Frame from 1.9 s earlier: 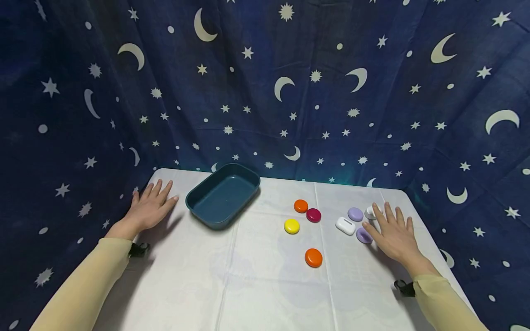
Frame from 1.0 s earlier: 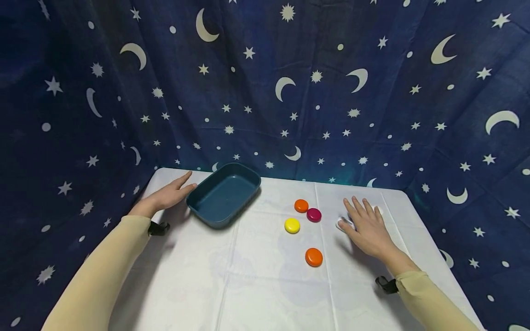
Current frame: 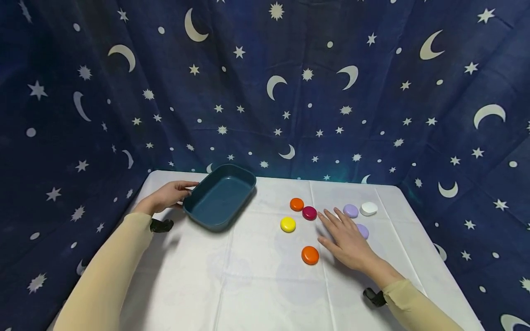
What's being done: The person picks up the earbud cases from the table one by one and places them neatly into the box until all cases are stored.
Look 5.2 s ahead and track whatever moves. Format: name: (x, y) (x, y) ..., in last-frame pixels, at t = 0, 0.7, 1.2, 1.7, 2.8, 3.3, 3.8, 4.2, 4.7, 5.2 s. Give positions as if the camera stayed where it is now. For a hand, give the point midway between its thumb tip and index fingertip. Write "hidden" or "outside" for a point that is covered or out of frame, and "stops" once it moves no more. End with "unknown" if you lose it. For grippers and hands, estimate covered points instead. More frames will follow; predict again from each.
dark teal plastic box: (219, 197) (226, 211) (234, 223) (237, 228) stops
round lavender earbud case: (363, 231) (363, 231) (363, 231) (363, 231) (363, 231) (359, 230) (359, 230) (342, 217) (273, 209) (244, 222)
left hand: (195, 189) (199, 207) (205, 227) (208, 231) (211, 215) stops
right hand: (320, 228) (342, 223) (360, 217) (366, 217) (365, 229) (363, 231) (362, 233) (345, 218) (275, 212) (245, 225)

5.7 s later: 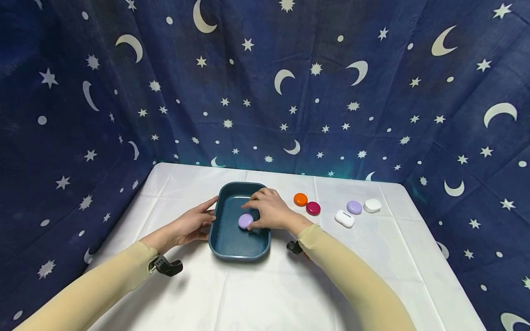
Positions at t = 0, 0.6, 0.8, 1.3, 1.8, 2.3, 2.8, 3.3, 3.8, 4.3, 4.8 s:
white oval earbud case: (372, 205) (372, 205) (372, 205) (372, 205) (372, 205) (372, 205) (372, 208) (370, 208) (370, 207) (337, 190) (276, 198)
right hand: (245, 219) (269, 199) (287, 196) (343, 193) (369, 201) (381, 204) (376, 209) (374, 211) (373, 210) (340, 193) (278, 201)

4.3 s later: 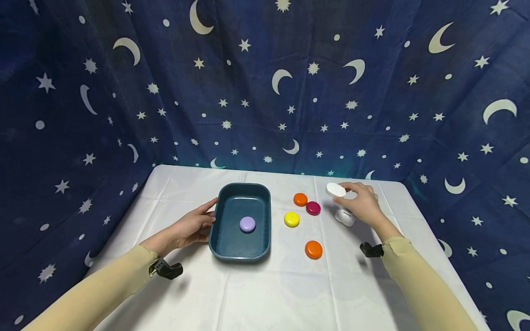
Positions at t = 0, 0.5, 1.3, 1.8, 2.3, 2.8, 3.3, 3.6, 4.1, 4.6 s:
white oval earbud case: (336, 189) (275, 198) (234, 215) (230, 219) (231, 225) stops
right hand: (339, 193) (277, 201) (237, 218) (233, 222) (240, 207) (294, 192) (339, 186) (356, 189) (359, 204) (356, 206)

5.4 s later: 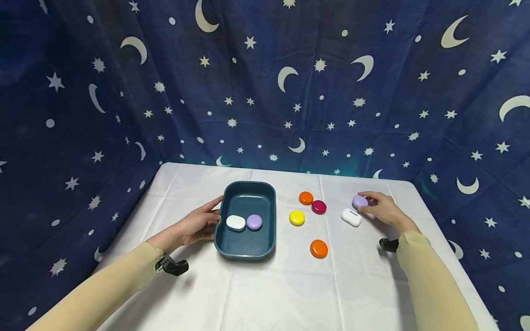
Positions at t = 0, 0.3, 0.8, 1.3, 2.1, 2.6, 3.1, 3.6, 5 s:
round lavender earbud case: (359, 201) (350, 192) (306, 194) (266, 210) (248, 208) (243, 211) stops
right hand: (360, 202) (351, 194) (307, 195) (266, 211) (247, 211) (243, 208) (269, 192) (310, 190) (356, 217)

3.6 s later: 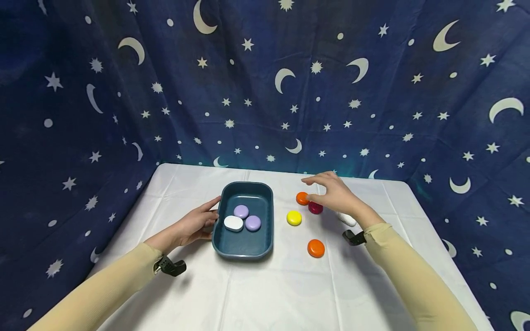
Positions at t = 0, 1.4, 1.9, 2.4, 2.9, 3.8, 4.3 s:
white rectangular earbud case: (347, 219) (348, 216) (348, 216) (348, 216) (341, 210) (277, 201) (252, 224)
right hand: (307, 190) (352, 217) (351, 216) (350, 217) (343, 212) (278, 204) (253, 227)

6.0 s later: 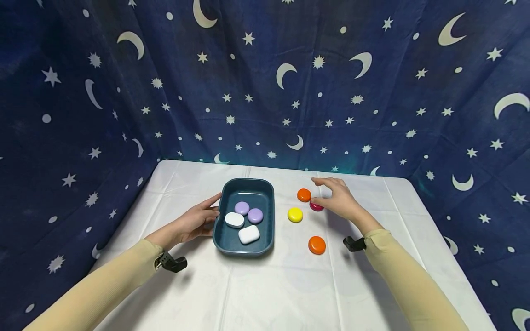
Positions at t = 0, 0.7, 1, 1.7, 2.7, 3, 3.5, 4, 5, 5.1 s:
round magenta earbud case: (316, 206) (316, 206) (317, 204) (317, 204) (296, 194) (278, 196) (263, 198) (261, 200) stops
right hand: (313, 190) (320, 202) (319, 203) (318, 205) (297, 196) (278, 197) (262, 199) (261, 201) (294, 182) (298, 182)

